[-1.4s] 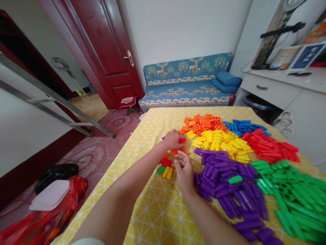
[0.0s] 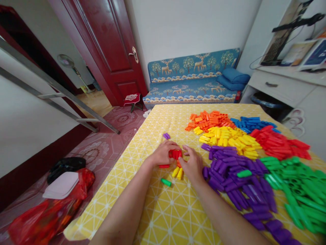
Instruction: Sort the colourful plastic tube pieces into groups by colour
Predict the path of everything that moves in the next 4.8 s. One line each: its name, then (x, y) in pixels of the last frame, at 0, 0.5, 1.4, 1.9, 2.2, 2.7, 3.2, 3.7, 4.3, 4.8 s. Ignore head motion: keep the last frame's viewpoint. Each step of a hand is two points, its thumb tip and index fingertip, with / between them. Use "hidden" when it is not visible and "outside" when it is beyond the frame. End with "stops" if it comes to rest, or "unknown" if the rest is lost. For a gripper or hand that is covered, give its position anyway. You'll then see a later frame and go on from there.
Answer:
bunch of red tube pieces: (175, 154) (178, 157) (180, 157) (231, 128) hidden hidden hidden hidden hidden hidden
bunch of red tube pieces: (164, 166) (164, 166) (164, 166) (164, 166) (164, 166) (164, 166) (164, 166) (179, 165) (177, 163) (177, 160)
orange tube piece: hidden hidden hidden hidden hidden hidden (165, 156) (172, 146) (169, 144) (174, 148)
left hand: (174, 159)/(182, 151) (176, 151)/(181, 148) (175, 151)/(180, 150) (175, 150)/(180, 150) (175, 150)/(180, 150) (177, 147)/(180, 142) (159, 162)/(162, 151) (176, 151)/(177, 146) (172, 147)/(173, 141) (177, 153)/(181, 145)
right hand: (182, 157)/(183, 147) (182, 157)/(181, 147) (179, 157)/(177, 152) (225, 130)/(229, 127) unknown

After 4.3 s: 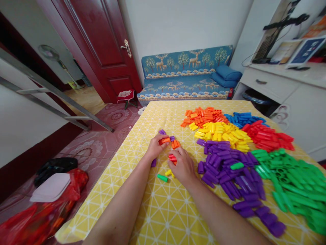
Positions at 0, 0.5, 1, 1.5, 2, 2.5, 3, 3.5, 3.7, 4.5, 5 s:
yellow tube piece: (169, 173) (169, 173) (169, 173) (169, 173) (169, 173) (158, 166) stops
yellow tube piece: (173, 176) (173, 176) (173, 176) (173, 176) (173, 176) (162, 169) stops
bunch of red tube pieces: (173, 159) (173, 156) (228, 123) (273, 128) hidden hidden hidden hidden hidden hidden hidden
pair of orange tube pieces: (178, 165) (178, 165) (178, 165) (178, 165) (178, 165) (168, 164) (168, 159) stops
left hand: (168, 143)/(169, 137) (173, 149)/(177, 141) stops
right hand: (170, 159)/(169, 155) (167, 156)/(168, 150) (222, 123)/(224, 120) (268, 126)/(280, 131) (196, 156)/(191, 148) (165, 168)/(166, 159) (170, 162)/(168, 158) (171, 160)/(169, 158) (171, 160)/(169, 158) stops

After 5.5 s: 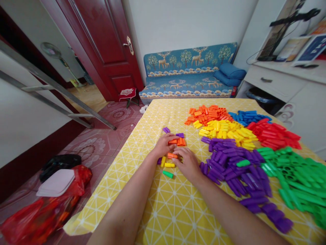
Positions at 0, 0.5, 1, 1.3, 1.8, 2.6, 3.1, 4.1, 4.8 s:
right hand: (174, 158)/(172, 155) (175, 158)/(172, 155) (175, 159)/(172, 156) (174, 158)/(172, 156) (174, 158)/(172, 156) (174, 159)/(172, 156) (174, 159)/(172, 156) (177, 153)/(182, 136) (178, 147)/(177, 143)

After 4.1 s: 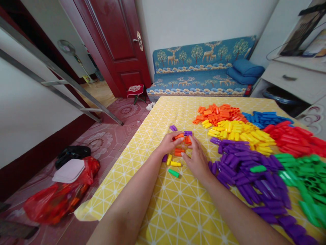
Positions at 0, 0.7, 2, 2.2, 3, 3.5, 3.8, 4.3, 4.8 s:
yellow tube piece: (169, 160) (169, 160) (169, 160) (169, 160) (172, 150) (183, 144) (187, 142) (196, 138) (196, 138)
yellow tube piece: (176, 164) (176, 164) (176, 164) (176, 164) hidden hidden (187, 150) (189, 149) (189, 149)
purple tube piece: (165, 159) (165, 159) (165, 159) (165, 159) (165, 159) (175, 149) (181, 144) (180, 142) (182, 140)
purple tube piece: (188, 133) (188, 133) (203, 145) (216, 147) hidden hidden hidden hidden hidden
orange tube piece: (179, 137) (177, 136) (177, 136) (177, 136) (165, 132) (177, 137) (174, 136) (177, 136) (173, 137)
pair of orange tube pieces: (179, 152) (179, 152) (179, 152) (179, 152) (192, 143) hidden hidden hidden hidden
left hand: (185, 139)/(186, 134) (184, 140)/(184, 134) (183, 138)/(183, 133) (183, 138)/(183, 134) (167, 127)/(167, 125) (183, 139)/(183, 133) (182, 138)/(181, 130) (175, 133)/(176, 135) (178, 137)/(179, 134)
right hand: (184, 153)/(190, 136) (185, 147)/(184, 142) (208, 147)/(202, 145) (211, 152)/(208, 150) (174, 157)/(170, 152) (186, 147)/(187, 137) (188, 146)/(185, 139) (178, 153)/(175, 147) (183, 148)/(177, 143)

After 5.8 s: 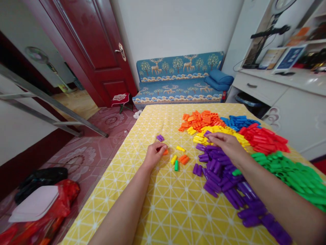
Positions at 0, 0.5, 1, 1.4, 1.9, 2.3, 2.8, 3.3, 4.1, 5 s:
purple tube piece: (160, 138) (160, 138) (161, 139) (170, 149) (176, 161) (184, 161) (245, 159) hidden hidden hidden
pair of orange tube pieces: (184, 159) (184, 159) (184, 159) (184, 159) (184, 159) (184, 159) (184, 159) (182, 165) hidden (198, 128)
left hand: (166, 146)/(167, 148) (164, 145)/(166, 145) (167, 148)/(168, 140) (169, 153)/(174, 148) (174, 155)/(174, 151) (174, 153)/(174, 151) (174, 153)/(174, 151) (173, 152)/(174, 151) (170, 147)/(172, 148) (169, 146)/(171, 146)
right hand: (207, 138)/(206, 137) (213, 159)/(210, 160) (168, 172)/(166, 154) (177, 160)/(173, 155) (176, 162)/(172, 152) (185, 159)/(179, 157) (235, 157)/(231, 154) (184, 170)/(177, 168) (168, 169)/(170, 168) (194, 127)/(195, 126)

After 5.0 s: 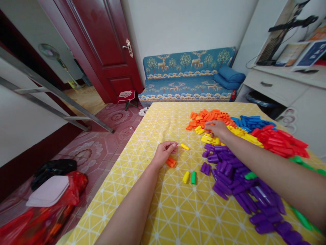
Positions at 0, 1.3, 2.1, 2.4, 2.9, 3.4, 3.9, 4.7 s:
orange tube piece: (171, 162) (180, 182) (228, 140) hidden hidden hidden hidden hidden
pile of purple tube pieces: (242, 178) (242, 178) (242, 178) (242, 178) (242, 178) (240, 178) (237, 191) (199, 169)
green tube piece: (251, 176) (251, 176) (251, 176) (251, 176) (251, 176) (248, 176) (241, 193) (210, 177)
left hand: (177, 145)/(179, 145) (173, 142)/(173, 142) (173, 142)/(174, 142) (173, 143)/(174, 143) (174, 144)/(175, 142) (216, 152)/(215, 140) (237, 187)/(234, 167) (192, 191)/(189, 163)
right hand: (203, 127)/(204, 126) (183, 186)/(172, 179) (231, 136)/(230, 135) (219, 120)/(221, 114) (252, 165)/(249, 155) (247, 169)/(245, 157) (241, 182)/(235, 167) (206, 190)/(206, 164)

